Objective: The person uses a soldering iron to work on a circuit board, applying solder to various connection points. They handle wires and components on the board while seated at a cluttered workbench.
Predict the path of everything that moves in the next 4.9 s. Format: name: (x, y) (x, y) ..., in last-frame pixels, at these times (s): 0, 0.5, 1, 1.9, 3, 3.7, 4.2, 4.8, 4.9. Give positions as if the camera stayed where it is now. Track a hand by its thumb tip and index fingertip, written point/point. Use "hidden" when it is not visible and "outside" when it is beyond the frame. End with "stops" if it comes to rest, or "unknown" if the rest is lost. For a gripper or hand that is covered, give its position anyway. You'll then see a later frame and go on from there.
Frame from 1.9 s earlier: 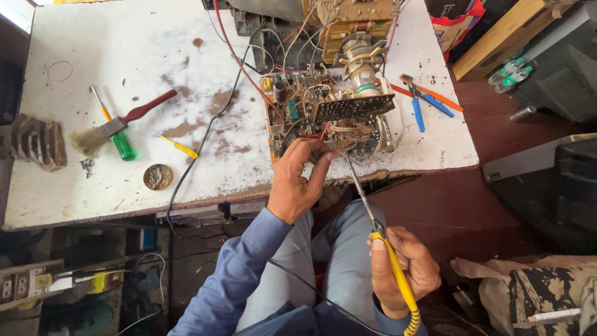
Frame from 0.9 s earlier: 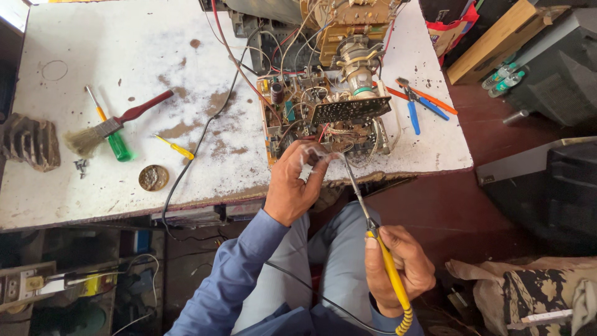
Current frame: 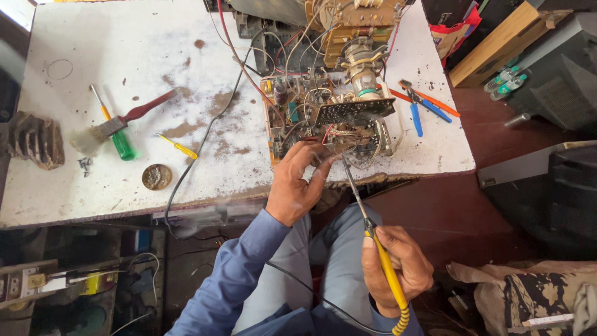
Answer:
yellow soldering iron: (375, 238) (376, 239) (376, 238) (374, 238) (382, 241) (374, 239) (374, 239) (389, 248) (389, 248)
left hand: (329, 162)/(324, 153) (329, 161)/(325, 151) (328, 161)/(327, 151) (328, 162)/(325, 153) (327, 162)/(326, 153) (327, 162)/(325, 154) (326, 162)/(325, 155) (314, 160)/(317, 151) (312, 158)/(309, 142)
right hand: (370, 237)/(381, 229) (370, 237)/(380, 230) (373, 237)/(383, 230) (370, 235)/(379, 230) (377, 237)/(387, 234) (370, 237)/(379, 236) (373, 238)/(381, 238) (389, 246)/(397, 244) (390, 247)/(398, 244)

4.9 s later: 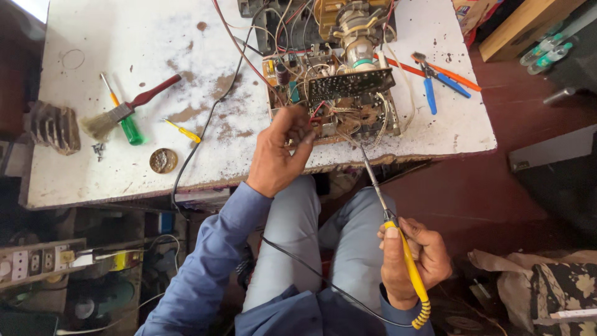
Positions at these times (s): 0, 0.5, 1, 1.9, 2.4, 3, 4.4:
yellow soldering iron: (393, 230) (403, 234) (393, 235) (373, 197) (371, 195) (368, 193) (367, 191)
left hand: (311, 134)/(307, 118) (309, 133)/(313, 123) stops
right hand: (394, 228)/(403, 225) (404, 233)/(411, 230) (393, 235)/(401, 232) (378, 195)/(378, 198) (377, 191)/(376, 194) (376, 189)/(372, 194) (375, 187)/(371, 193)

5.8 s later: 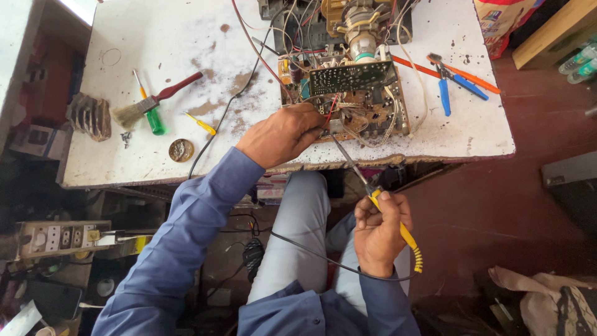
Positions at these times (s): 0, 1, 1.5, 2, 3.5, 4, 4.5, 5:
yellow soldering iron: (377, 196) (385, 203) (381, 201) (367, 191) (385, 200) (388, 201) stops
right hand: (387, 195)/(384, 202) (396, 202)/(393, 208) (390, 200)/(387, 206) (375, 189)/(374, 196) (396, 199)/(392, 207) (398, 199)/(394, 207) stops

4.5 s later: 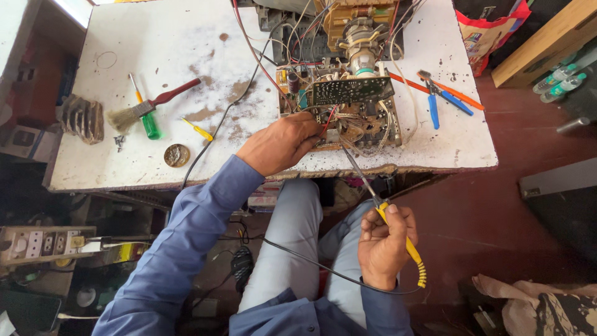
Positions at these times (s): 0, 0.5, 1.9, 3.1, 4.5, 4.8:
yellow soldering iron: (384, 209) (386, 209) (380, 204) (372, 200) (361, 199) (361, 199)
left hand: (315, 143)/(321, 134) (315, 142)/(320, 132) (320, 149)/(313, 143) (318, 153)/(315, 143) (314, 152)/(310, 149) (313, 152)/(310, 145)
right hand: (394, 208)/(390, 215) (396, 208)/(391, 216) (390, 203)/(387, 209) (381, 198)/(378, 203) (367, 205)/(369, 197) (367, 204)/(368, 197)

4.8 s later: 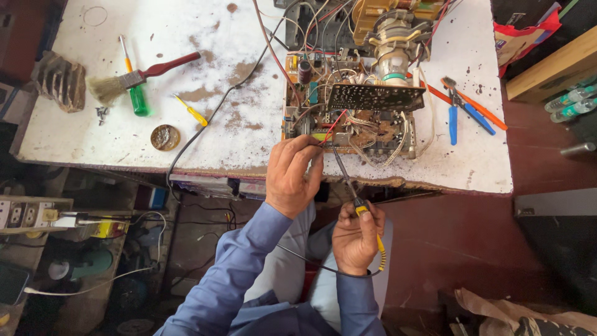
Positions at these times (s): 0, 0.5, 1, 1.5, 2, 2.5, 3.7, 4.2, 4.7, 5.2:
yellow soldering iron: (361, 208) (357, 208) (367, 210) (365, 208) (362, 208) (362, 207) (389, 225) (409, 230) (464, 238) (364, 236)
left hand: (319, 154)/(318, 147) (322, 154)/(323, 145) (334, 154)/(331, 144) (309, 186)/(306, 176) (296, 196)/(293, 188) (278, 187)/(273, 179) (270, 186)/(274, 181) (249, 202)/(247, 198) (280, 214)/(278, 207) (292, 294)/(290, 276)
right hand: (367, 215)/(369, 207) (361, 213)/(362, 208) (374, 214)/(373, 209) (373, 213)/(369, 208) (371, 213)/(364, 208) (371, 212)/(365, 208) (401, 230)/(390, 228) (423, 234)/(411, 233) (474, 240)/(463, 234) (378, 240)/(377, 229)

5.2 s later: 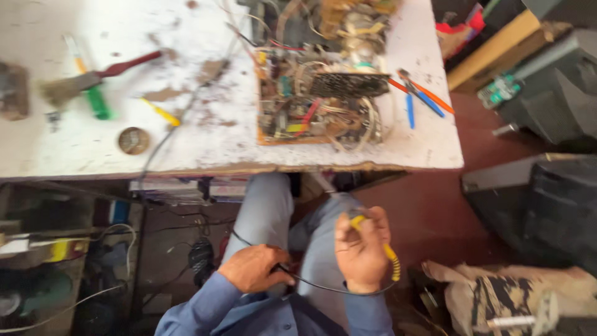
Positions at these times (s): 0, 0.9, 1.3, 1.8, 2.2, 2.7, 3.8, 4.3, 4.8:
yellow soldering iron: (358, 221) (30, 119) (59, 122) stops
left hand: (289, 283)/(285, 267) (135, 245)/(119, 233) (171, 214)/(167, 205) (289, 151)/(291, 136) (279, 136)/(285, 123) (321, 113)/(328, 106) (313, 109)/(317, 103) (313, 110)/(323, 103) (318, 115)/(321, 116)
right hand: (370, 224)/(369, 214) (39, 144)/(19, 116) (140, 197)/(132, 180) (365, 194)/(365, 189) (368, 200)/(369, 194) (350, 163)/(359, 158) (365, 139)/(388, 138) (356, 122)/(377, 118) (356, 123)/(365, 111)

